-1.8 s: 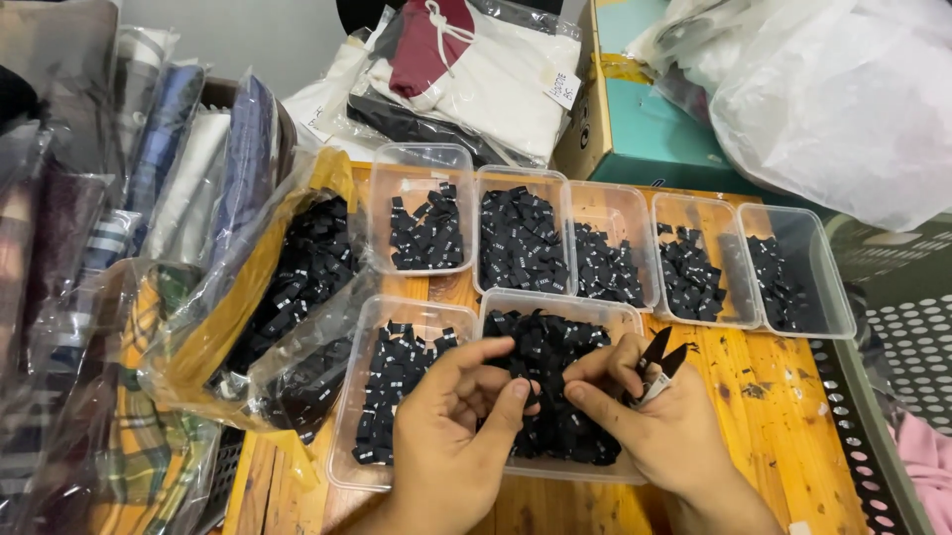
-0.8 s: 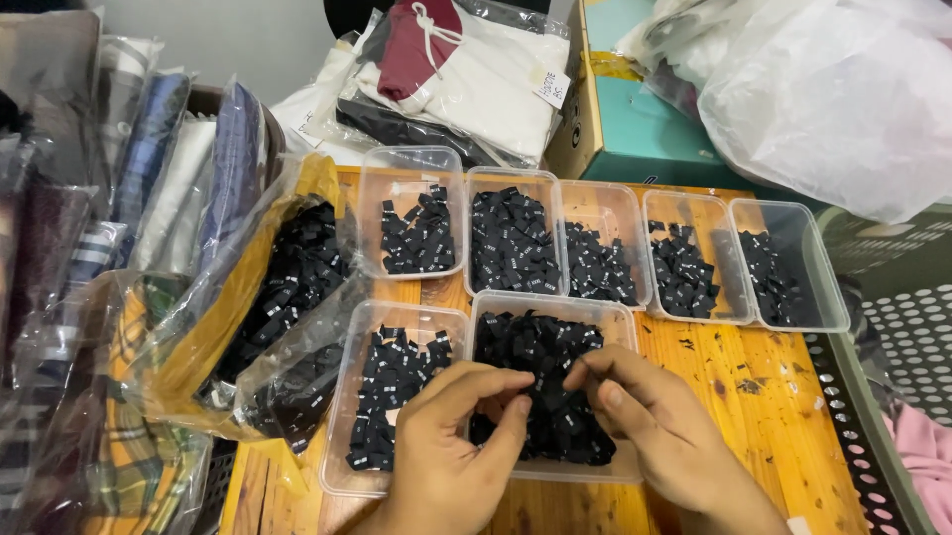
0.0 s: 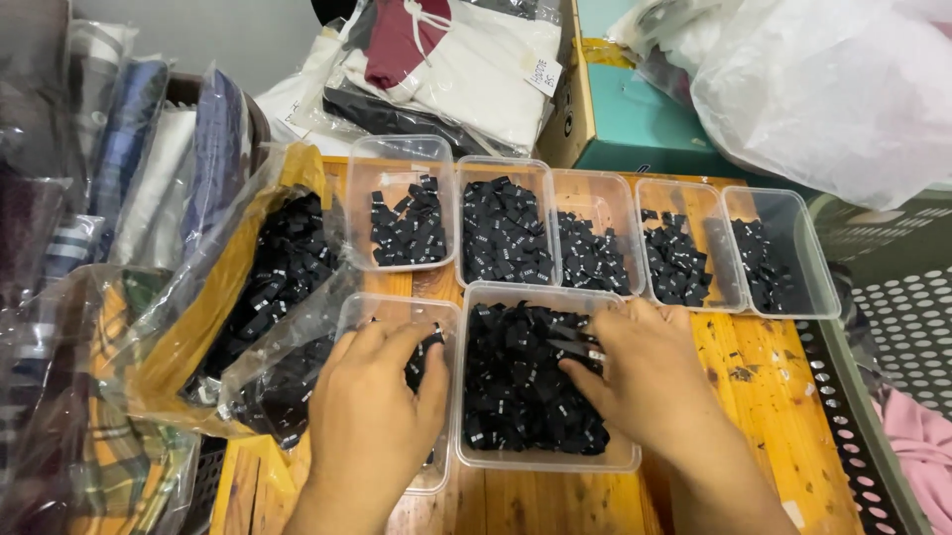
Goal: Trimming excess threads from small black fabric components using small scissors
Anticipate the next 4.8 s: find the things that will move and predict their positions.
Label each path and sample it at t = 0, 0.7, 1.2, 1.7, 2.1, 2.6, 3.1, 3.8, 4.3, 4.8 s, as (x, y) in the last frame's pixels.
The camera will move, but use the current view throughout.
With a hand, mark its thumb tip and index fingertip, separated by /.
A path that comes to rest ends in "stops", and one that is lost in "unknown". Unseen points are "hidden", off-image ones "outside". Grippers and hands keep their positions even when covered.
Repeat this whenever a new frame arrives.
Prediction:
small black thread snips: (583, 351) (653, 340) (635, 351) (657, 338) (650, 347) (614, 367) (620, 370) (620, 369) (527, 390) (523, 392)
small black fabric label: hidden hidden (535, 381) (519, 396) (518, 383) (529, 386) (525, 382) (526, 379) (501, 377) (500, 382)
left hand: (434, 351)/(431, 327) (526, 405)/(533, 394) (534, 414)/(536, 373) (517, 395)/(522, 358) (514, 392)/(531, 366) (523, 391)/(527, 382) (514, 389)/(509, 377) (514, 388)/(518, 379) (490, 383)/(499, 380) (493, 389)/(499, 383)
right hand: (566, 369)/(594, 342) (575, 374)/(635, 364) (555, 381)/(612, 374) (577, 366)/(633, 361) (569, 372)/(628, 371) (548, 399)/(605, 393) (546, 411)/(605, 395) (548, 390)/(618, 390) (546, 418)/(526, 404) (537, 417)/(521, 409)

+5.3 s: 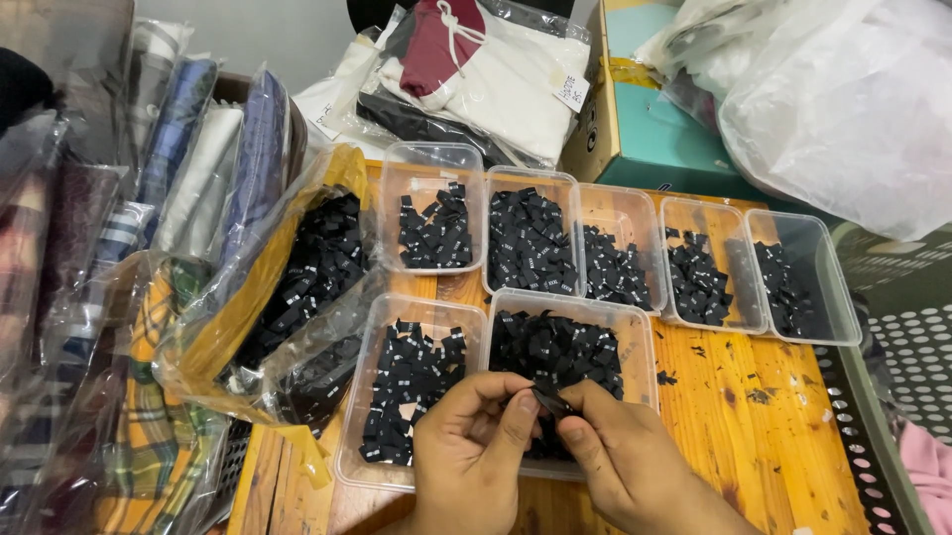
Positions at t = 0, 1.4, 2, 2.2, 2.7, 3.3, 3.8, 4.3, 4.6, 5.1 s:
small black thread snips: (553, 400) (655, 340) (531, 391) (531, 395) (645, 368) (655, 369) (623, 384) (638, 325) (674, 343) (638, 346)
left hand: (528, 396)/(534, 391) (442, 376)/(442, 367) (481, 377)/(478, 382) (484, 379)/(484, 370) (561, 411)/(550, 371) (534, 392)/(531, 383) (535, 392)/(528, 393) (445, 374)/(450, 362) (451, 365)/(442, 340) (496, 351)/(496, 338)
right hand: (567, 424)/(551, 419) (615, 359)/(642, 356) (537, 410)/(539, 383) (541, 408)/(551, 394) (571, 391)/(627, 396) (607, 382)/(639, 409) (633, 372)/(590, 397) (644, 344)/(611, 336) (639, 348)/(661, 358) (645, 369)/(662, 365)

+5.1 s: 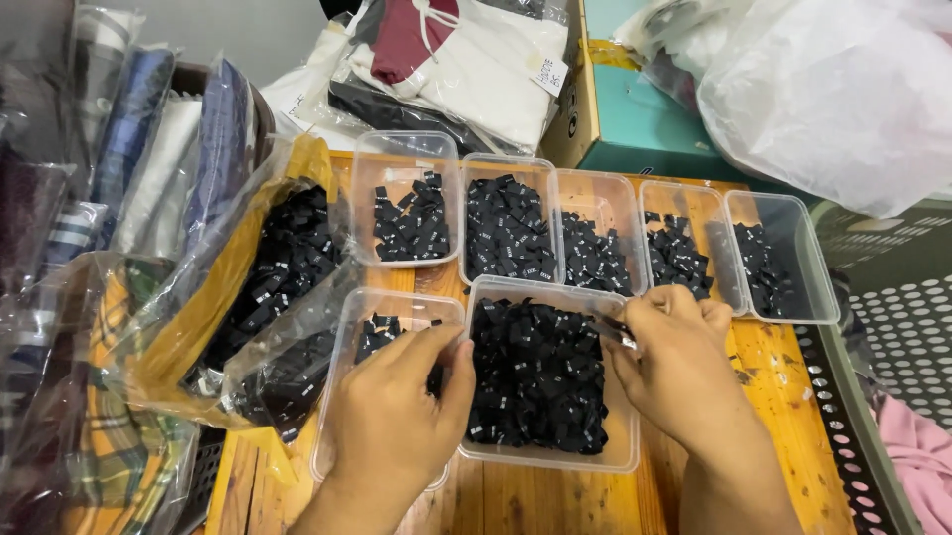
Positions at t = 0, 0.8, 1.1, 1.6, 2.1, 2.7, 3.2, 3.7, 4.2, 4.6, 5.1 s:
small black thread snips: (614, 333) (579, 336) (567, 349) (544, 370) (572, 352) (552, 346) (620, 338) (630, 333) (627, 331) (595, 349) (559, 380)
left hand: (463, 344)/(464, 330) (462, 352)/(467, 343) (465, 349)/(470, 340) (466, 354)/(472, 330) (464, 349)/(470, 328) (467, 352)/(473, 330) (485, 366)/(493, 341) (489, 365)/(497, 345) (490, 369)/(498, 345) (481, 362)/(490, 340) (477, 361)/(486, 335)
right hand: (622, 355)/(638, 351) (569, 349)/(596, 349) (563, 362)/(558, 340) (521, 440)/(538, 353) (574, 363)/(578, 352) (563, 364)/(565, 350) (595, 366)/(621, 366) (605, 374)/(622, 364) (584, 361)/(618, 360) (558, 355)/(558, 332) (533, 396)/(541, 366)

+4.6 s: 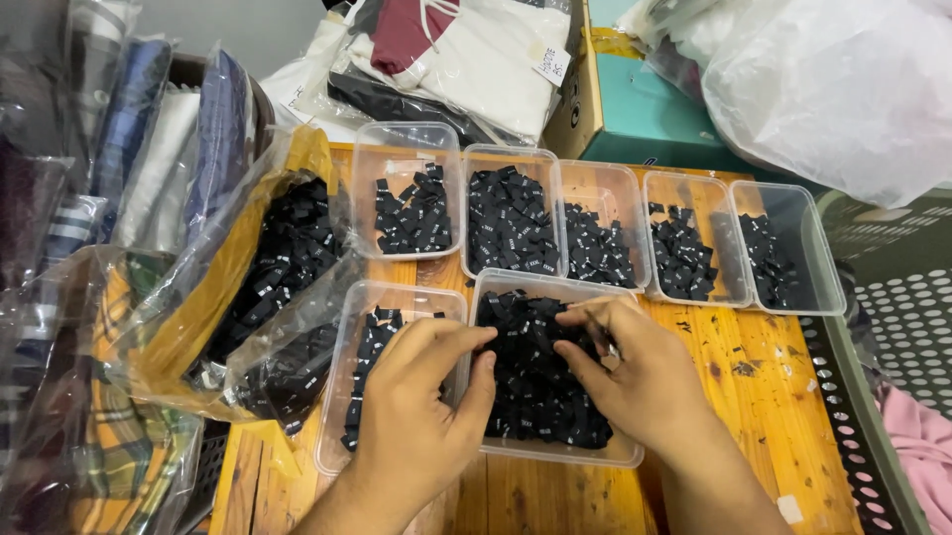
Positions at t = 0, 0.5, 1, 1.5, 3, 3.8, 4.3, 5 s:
small black thread snips: (599, 340) (563, 372) (630, 347) (623, 361) (549, 391) stops
small black fabric label: hidden hidden (543, 379) (533, 382) (510, 376) stops
left hand: (485, 353)/(494, 331) (481, 353)/(491, 326) (543, 399)/(536, 369) (526, 392)/(536, 377) (505, 383)/(510, 383) (503, 383)/(509, 391) (505, 389)/(510, 389) (506, 390)/(512, 394)
right hand: (562, 347)/(562, 324) (537, 388)/(545, 358) (555, 385)/(614, 379) (547, 391)/(606, 385) (554, 406)/(541, 385) (551, 407)/(540, 380) stops

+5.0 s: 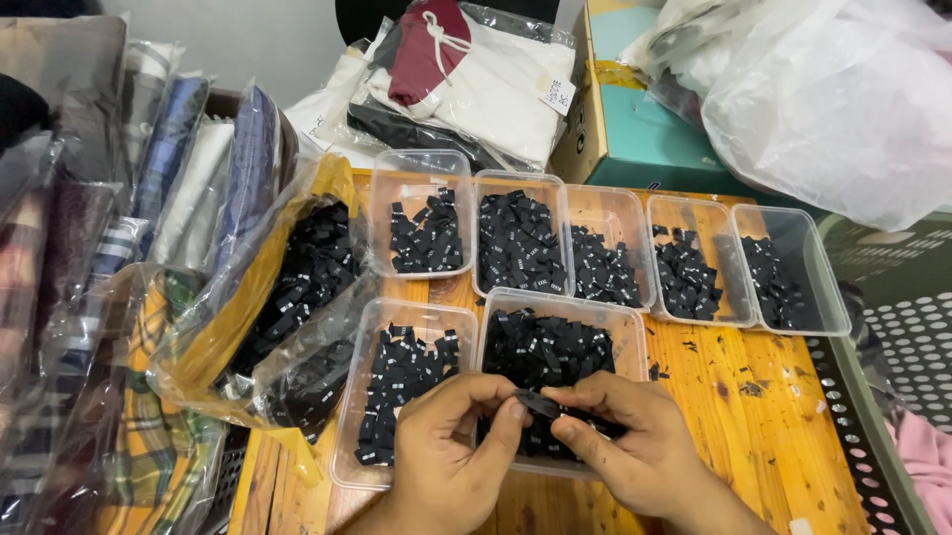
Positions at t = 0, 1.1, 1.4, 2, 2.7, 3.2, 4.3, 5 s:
small black thread snips: (555, 409) (565, 387) (569, 372) (588, 368) (611, 365) (560, 248) (602, 386) (591, 348)
small black fabric label: (519, 394) (531, 389) (530, 391) (534, 397) (561, 380) hidden hidden hidden
small black fabric label: hidden hidden hidden hidden hidden hidden (544, 392) (515, 380)
left hand: (516, 401)/(521, 405) (522, 402)/(525, 378) (514, 396)/(530, 385) (519, 405)/(540, 366) (533, 420)/(547, 355) (480, 382)/(479, 336) (503, 394)/(510, 363) (508, 386)/(510, 380)
right hand: (560, 426)/(551, 399) (578, 405)/(569, 379) (584, 391)/(575, 368) (603, 385)/(587, 364) (569, 387)/(584, 361) (551, 258)/(564, 258) (551, 395)/(602, 388) (605, 360)/(569, 367)

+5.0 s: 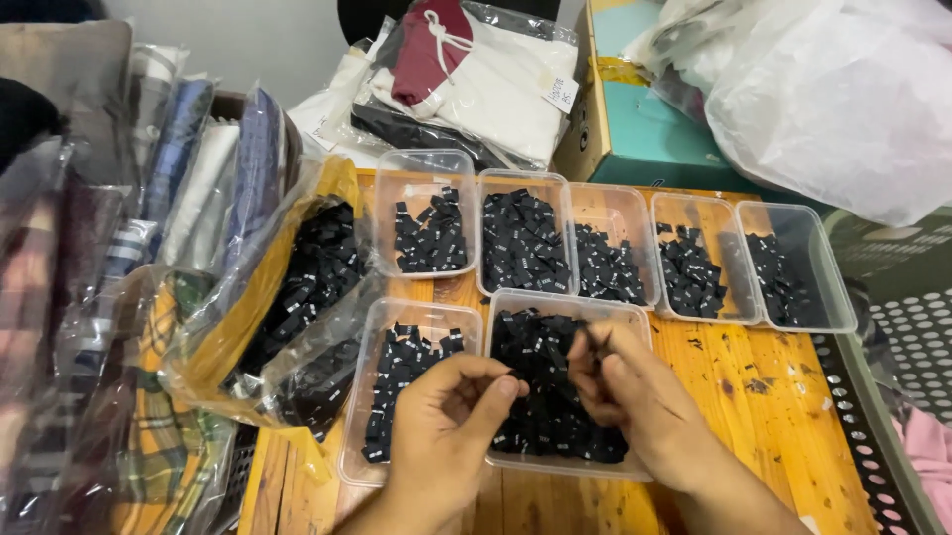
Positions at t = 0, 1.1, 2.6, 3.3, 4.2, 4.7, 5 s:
small black thread snips: (595, 346) (546, 407) (548, 407) (561, 387) (592, 389) (600, 386) (645, 351)
small black fabric label: (519, 379) (512, 389) (513, 392) (525, 388) (543, 399) (549, 415) hidden
left hand: (512, 384)/(514, 378) (508, 400)/(513, 396) (508, 399)/(511, 399) (514, 397)/(519, 387) (523, 406)/(541, 391) (515, 415)/(544, 402) (511, 406)/(539, 397)
right hand: (608, 358)/(573, 366) (549, 424)/(545, 396) (549, 425)/(548, 405) (574, 407)/(564, 375) (556, 398)/(565, 419) (559, 394)/(565, 412) (605, 351)/(602, 342)

